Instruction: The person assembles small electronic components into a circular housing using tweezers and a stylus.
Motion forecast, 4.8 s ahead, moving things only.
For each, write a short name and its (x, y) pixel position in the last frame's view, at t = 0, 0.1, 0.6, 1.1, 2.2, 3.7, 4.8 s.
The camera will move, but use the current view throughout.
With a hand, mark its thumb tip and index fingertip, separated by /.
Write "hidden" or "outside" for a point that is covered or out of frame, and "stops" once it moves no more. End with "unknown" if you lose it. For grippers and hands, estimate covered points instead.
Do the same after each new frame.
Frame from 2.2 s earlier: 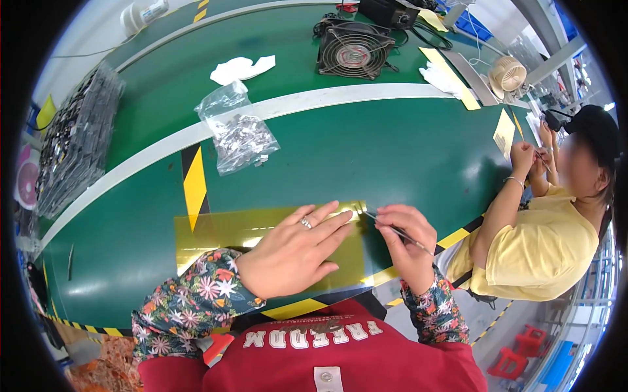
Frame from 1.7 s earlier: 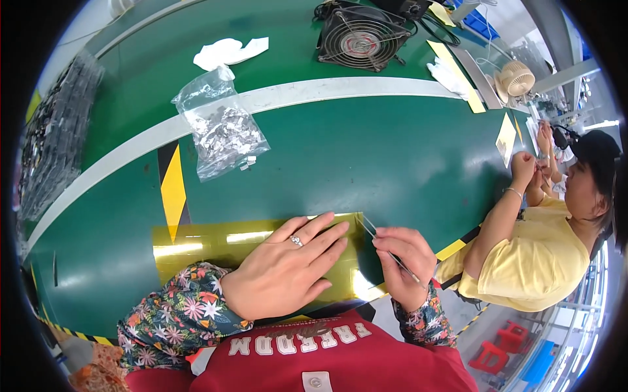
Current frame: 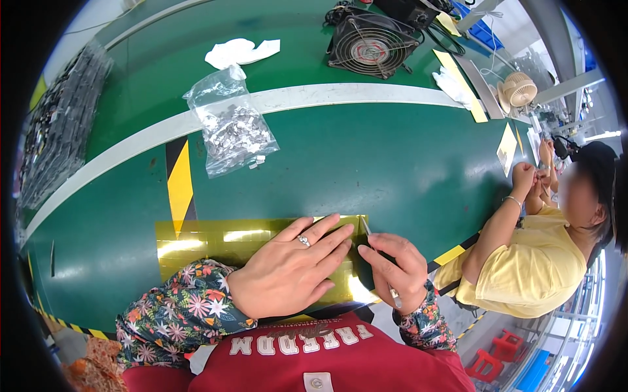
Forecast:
translucent yellow tape sheet: hidden hidden (262, 257) (253, 223) (248, 206) (282, 333) (282, 333)
metal tweezers: (381, 260) (381, 259) (391, 255) (470, 201) hidden hidden hidden
thin yellow tape strip: hidden hidden hidden (439, 187) hidden hidden (412, 130)
right hand: (382, 259)/(370, 249) (382, 260)/(370, 250) (389, 248)/(382, 246) (474, 184)/(475, 173) unknown

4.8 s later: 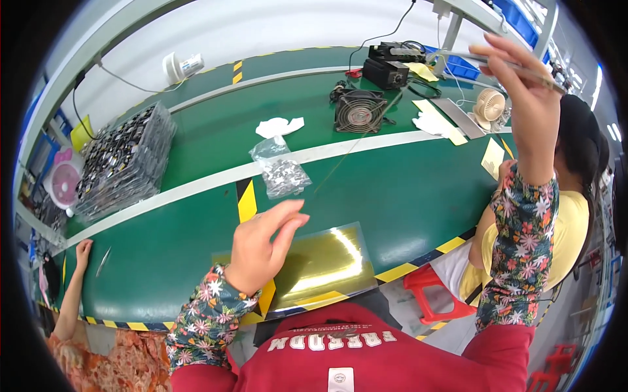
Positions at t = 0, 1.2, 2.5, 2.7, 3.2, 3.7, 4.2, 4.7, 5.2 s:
translucent yellow tape sheet: (294, 271) (294, 270) (293, 270) (293, 270) (292, 272) (293, 272) (293, 276) (287, 276) (281, 277)
metal tweezers: (500, 65) (386, 259) (383, 260) (382, 260) (381, 265) (381, 265) (383, 265) (370, 257) (375, 255)
left hand: (301, 223)/(306, 206) (227, 309)/(234, 298) (236, 306)/(240, 300) (237, 306)/(240, 299) (238, 308)/(242, 299) (239, 308)/(242, 299) (238, 308)/(241, 299) (240, 307)/(244, 297) (219, 307)/(223, 295)
right hand: (501, 60)/(490, 39) (391, 262)/(381, 258) (388, 261)/(377, 258) (388, 261)/(376, 257) (390, 266)/(377, 259) (391, 268)/(378, 260) (392, 264)/(378, 255) (377, 258)/(355, 244) (382, 253)/(357, 241)

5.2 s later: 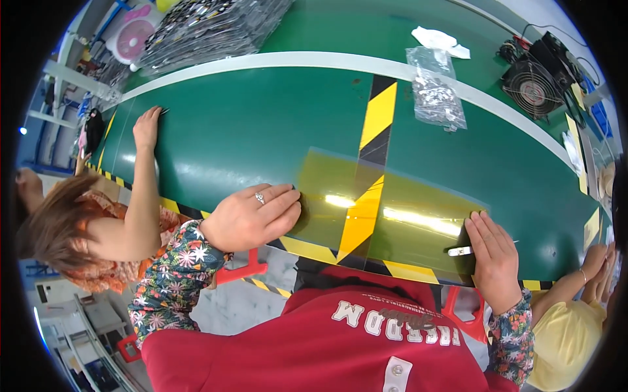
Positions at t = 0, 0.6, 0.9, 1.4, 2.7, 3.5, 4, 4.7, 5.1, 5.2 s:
translucent yellow tape sheet: (385, 218) (388, 215) (392, 217) (396, 217) (395, 211) (393, 201) (399, 191) (408, 201) (410, 201) (414, 204)
metal tweezers: (483, 247) (481, 245) (482, 244) (483, 238) (433, 244) (456, 227) (464, 214) (471, 204) (470, 208) (471, 213)
left hand: (285, 216)/(297, 205) (386, 277)/(402, 228) (355, 280)/(373, 231) (356, 273)/(378, 231) (389, 260)/(402, 218) (303, 227)/(324, 207) (297, 216)/(310, 189) (297, 230)/(312, 204) (285, 226)/(305, 206) (299, 214)/(324, 202)
right hand: (488, 249)/(478, 221) (487, 245)/(478, 219) (488, 247)/(479, 222) (483, 241)/(478, 218) (448, 240)/(438, 224) (450, 241)/(454, 227) (452, 224)/(460, 220) (459, 216)/(465, 210) (464, 222)/(468, 209) (468, 224)/(471, 210)

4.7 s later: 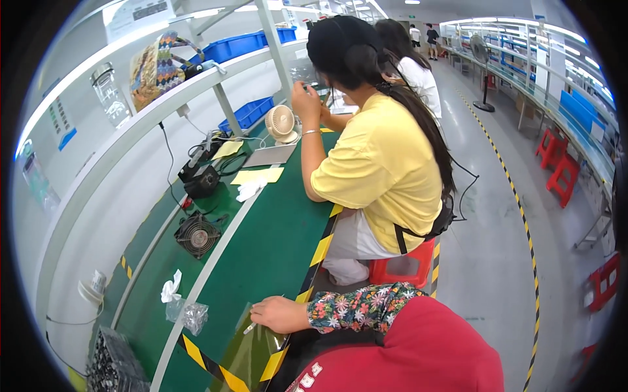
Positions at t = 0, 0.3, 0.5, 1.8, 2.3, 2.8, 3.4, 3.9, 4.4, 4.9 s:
translucent yellow tape sheet: (250, 358) (257, 355) (262, 353) (269, 370) (271, 368) (277, 371) (277, 370) (276, 375) (264, 362) (274, 376)
metal tweezers: (262, 315) (267, 315) (270, 314) (275, 320) (273, 360) (278, 366) (280, 370) (274, 311) (273, 271) (267, 307)
left hand: outside outside outside outside outside outside/(253, 388) outside/(255, 387) outside (216, 380)/(222, 385) (222, 382)/(214, 383)
right hand: (270, 324)/(267, 319) (276, 320)/(268, 316) (277, 317)/(269, 314) (282, 312)/(272, 313) (275, 346)/(255, 351) (284, 364)/(258, 370) (283, 361)/(261, 368) (273, 305)/(264, 307) (273, 278)/(266, 277) (270, 305)/(259, 302)

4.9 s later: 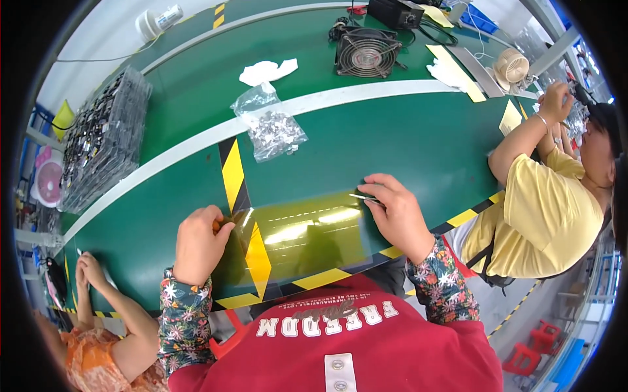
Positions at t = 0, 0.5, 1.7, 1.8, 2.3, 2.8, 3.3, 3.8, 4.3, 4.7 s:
translucent yellow tape sheet: (285, 245) (296, 237) (273, 230) (272, 230) (336, 241) stops
metal tweezers: (373, 200) (382, 165) (399, 149) (406, 151) (312, 164) (287, 161) (277, 149) (288, 137) (292, 134) (295, 138)
left hand: (233, 227)/(222, 223) (256, 242)/(253, 213) (330, 263)/(345, 254) (331, 262)/(344, 253) (332, 252)/(342, 242) (325, 221)/(333, 216) (320, 204)/(326, 206) (324, 195)/(329, 194) (321, 200)/(326, 197) (318, 201)/(323, 198)
right hand: (377, 200)/(370, 187) (392, 168)/(386, 157) (395, 152)/(387, 155) (396, 152)/(387, 162) (316, 160)/(308, 157) (302, 169)/(294, 165) (292, 158)/(293, 154) (297, 151)/(297, 144) (304, 147)/(302, 140) (304, 150)/(302, 143)

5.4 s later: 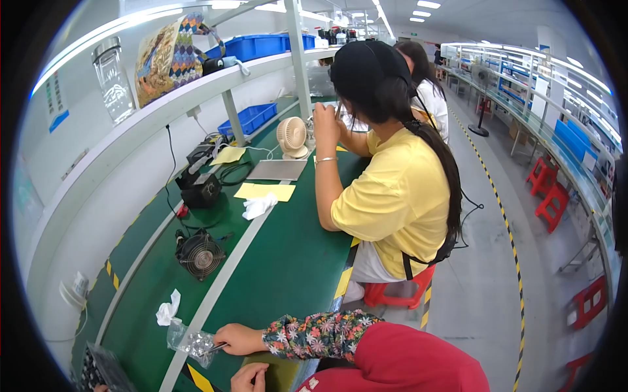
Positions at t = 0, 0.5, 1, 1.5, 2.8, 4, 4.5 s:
metal tweezers: (218, 346) (217, 350) (219, 352) (219, 353) (221, 350) (235, 340) (220, 336)
small black circular housing: hidden outside outside outside outside outside (221, 360)
left hand: (264, 372)/(267, 368) outside/(252, 385) outside outside outside outside/(178, 390) (227, 364)/(214, 351)

